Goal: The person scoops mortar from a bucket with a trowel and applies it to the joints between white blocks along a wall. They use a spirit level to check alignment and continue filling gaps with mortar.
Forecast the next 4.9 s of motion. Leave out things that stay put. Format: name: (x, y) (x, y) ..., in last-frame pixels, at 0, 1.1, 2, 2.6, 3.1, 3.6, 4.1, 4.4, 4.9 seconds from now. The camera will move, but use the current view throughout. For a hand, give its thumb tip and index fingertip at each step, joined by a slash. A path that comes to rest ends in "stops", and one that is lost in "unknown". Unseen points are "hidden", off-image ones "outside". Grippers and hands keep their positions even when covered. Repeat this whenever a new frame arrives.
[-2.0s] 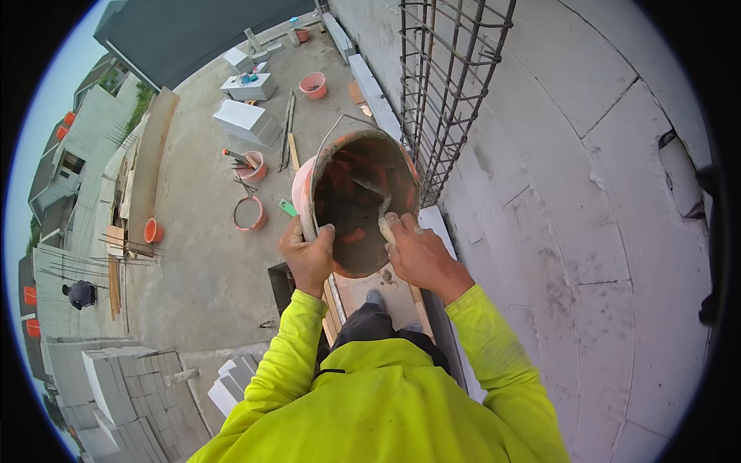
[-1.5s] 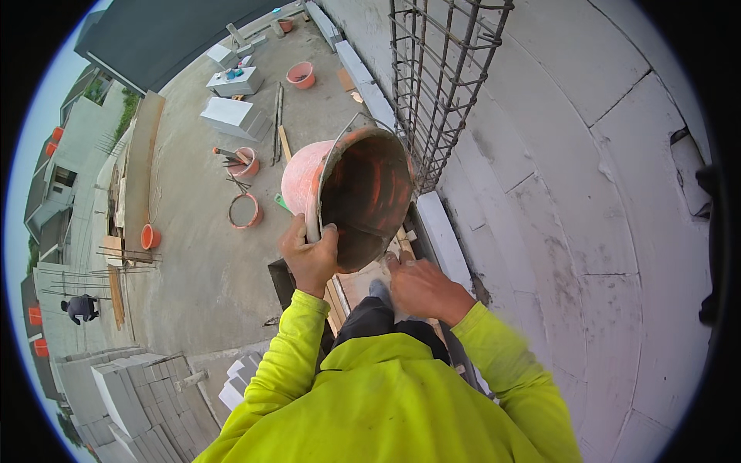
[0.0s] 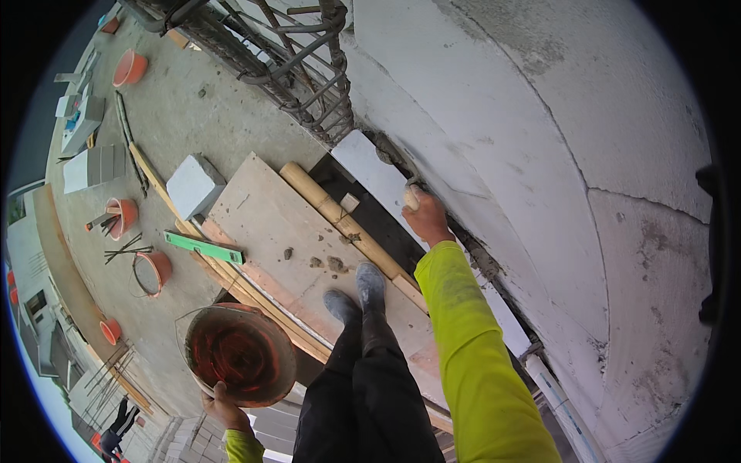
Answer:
empty orange bucket: (240, 353) (275, 424) (175, 359) (146, 323) stops
orange bucket full of mortar: (152, 272) (152, 272) (152, 272) (148, 273) (135, 287) (208, 237) (267, 218) (276, 215) (281, 217)
wooden-handled trowel: (410, 181) (478, 306) (220, 316) (215, 339) (295, 407) (309, 405) (280, 305) (296, 241) (263, 243)
left hand: (221, 386)/(212, 372) outside/(283, 460) (165, 377)/(175, 381) (155, 293)/(154, 295) (131, 298)/(125, 304) (184, 243)/(177, 252) (236, 212)/(233, 223) (226, 206)/(229, 202) (238, 223)/(245, 215)
right hand: (404, 208)/(412, 187) (490, 336)/(492, 324) (223, 350)/(228, 332) (207, 369)/(217, 360) (280, 420)/(299, 419) (289, 420)/(305, 419) (273, 334)/(287, 320) (293, 262)/(303, 246) (258, 257)/(269, 246)

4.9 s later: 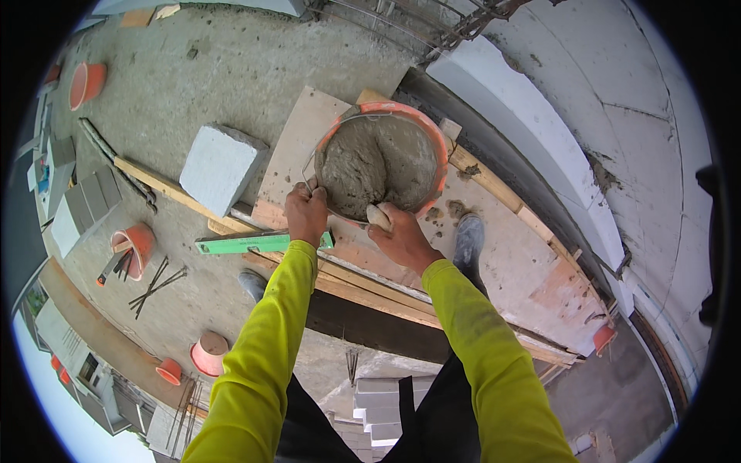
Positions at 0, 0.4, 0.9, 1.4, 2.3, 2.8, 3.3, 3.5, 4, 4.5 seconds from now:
orange bucket full of mortar: (381, 163) (371, 170) (358, 175) (345, 179) (385, 160) (409, 157) (377, 164) (354, 174) (351, 179) (347, 182)
wooden-handled trowel: (370, 206) (403, 217) (541, 131) (536, 78) (442, 146) (431, 185) (458, 190) (517, 145) (522, 71) (527, 80)
left hand: (318, 189)/(324, 176) (306, 192)/(315, 181) (296, 196)/(304, 187) (286, 200)/(293, 190) (322, 183)/(325, 173) (355, 176)/(351, 163) (314, 196)/(315, 181) (297, 204)/(298, 190) (294, 208)/(299, 198) (290, 208)/(296, 206)
right hand: (371, 229)/(377, 208) (413, 247)/(410, 219) (550, 159)/(540, 140) (553, 85)/(538, 92) (466, 172)/(461, 152) (447, 204)/(445, 186) (481, 212)/(462, 192) (531, 174)/(519, 152) (531, 97)/(533, 84) (529, 109)/(533, 93)

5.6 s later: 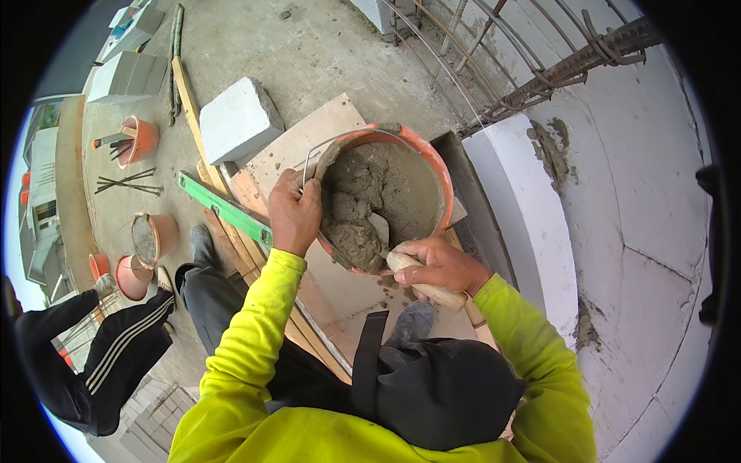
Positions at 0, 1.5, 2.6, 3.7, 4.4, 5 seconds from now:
orange bucket full of mortar: (383, 199) (335, 197) (331, 197) (357, 199) stops
wooden-handled trowel: (387, 253) (565, 236) (563, 226) (405, 207) (398, 223) (398, 223)
green spirit level: (226, 211) (226, 211) (226, 211) (226, 211) (226, 215) (287, 418)
left hand: (312, 181)/(317, 167) (264, 188)/(274, 179) (262, 185)/(271, 177) (282, 190)/(293, 180) (247, 214)/(245, 226) (151, 426)/(173, 389)
right hand: (403, 281)/(396, 275) (563, 242)/(552, 238) (553, 239)/(548, 237) (423, 246)/(419, 219) (405, 292)/(420, 258) (141, 449)/(169, 398)

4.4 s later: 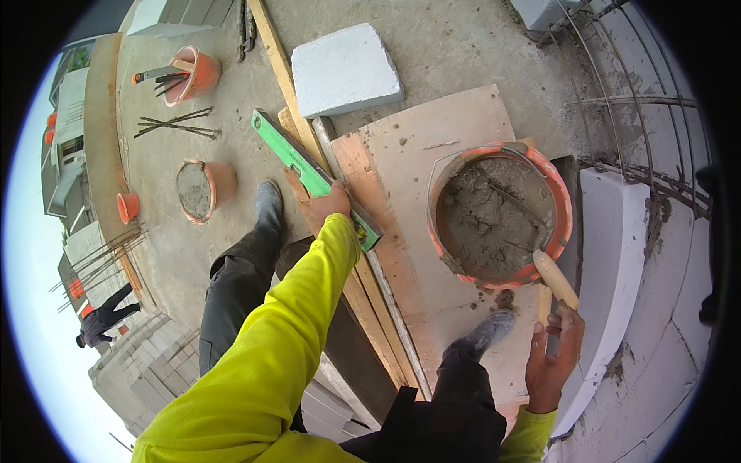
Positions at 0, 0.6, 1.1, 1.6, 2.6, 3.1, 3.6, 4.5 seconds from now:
green spirit level: (315, 179) (475, 460) outside outside outside (552, 439) (551, 436) (545, 457)
left hand: (342, 183)/(332, 193) outside/(301, 434) outside (521, 462)/(534, 436) (601, 374)/(600, 369) (607, 392)/(606, 392) (620, 385)/(620, 383) (591, 402)/(598, 401)
right hand: (539, 327)/(560, 301) outside outside outside (533, 444)/(533, 448) (549, 417)/(550, 423) (549, 413)/(549, 419) (540, 445)/(540, 447)

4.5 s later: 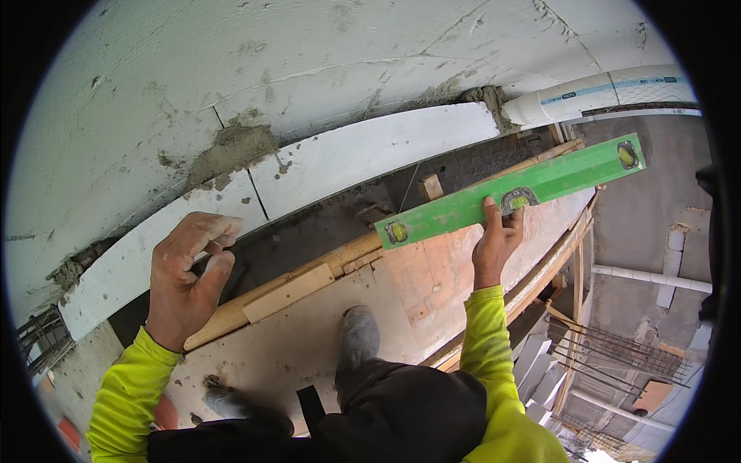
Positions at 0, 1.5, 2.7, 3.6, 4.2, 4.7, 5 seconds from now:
green spirit level: (512, 192) (480, 159) (480, 155) (492, 155) stops
left hand: (230, 258)/(233, 219) (116, 180)/(153, 148) (122, 186)/(146, 158) (129, 185)/(149, 156) (130, 181)/(151, 155) stops
right hand: (488, 201)/(496, 192) (435, 176)/(443, 171) (433, 171)/(440, 166) (442, 170)/(451, 165) stops

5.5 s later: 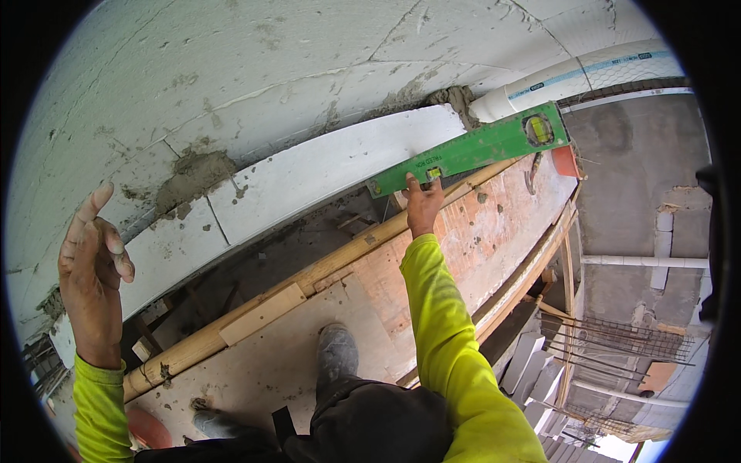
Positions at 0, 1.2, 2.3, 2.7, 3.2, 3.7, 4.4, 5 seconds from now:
green spirit level: (460, 154) (207, 281) hidden hidden hidden hidden hidden hidden
left hand: (88, 218)/(104, 189) (91, 391)/(92, 353) unknown
right hand: (409, 176)/(418, 170) (314, 332)/(286, 304) unknown

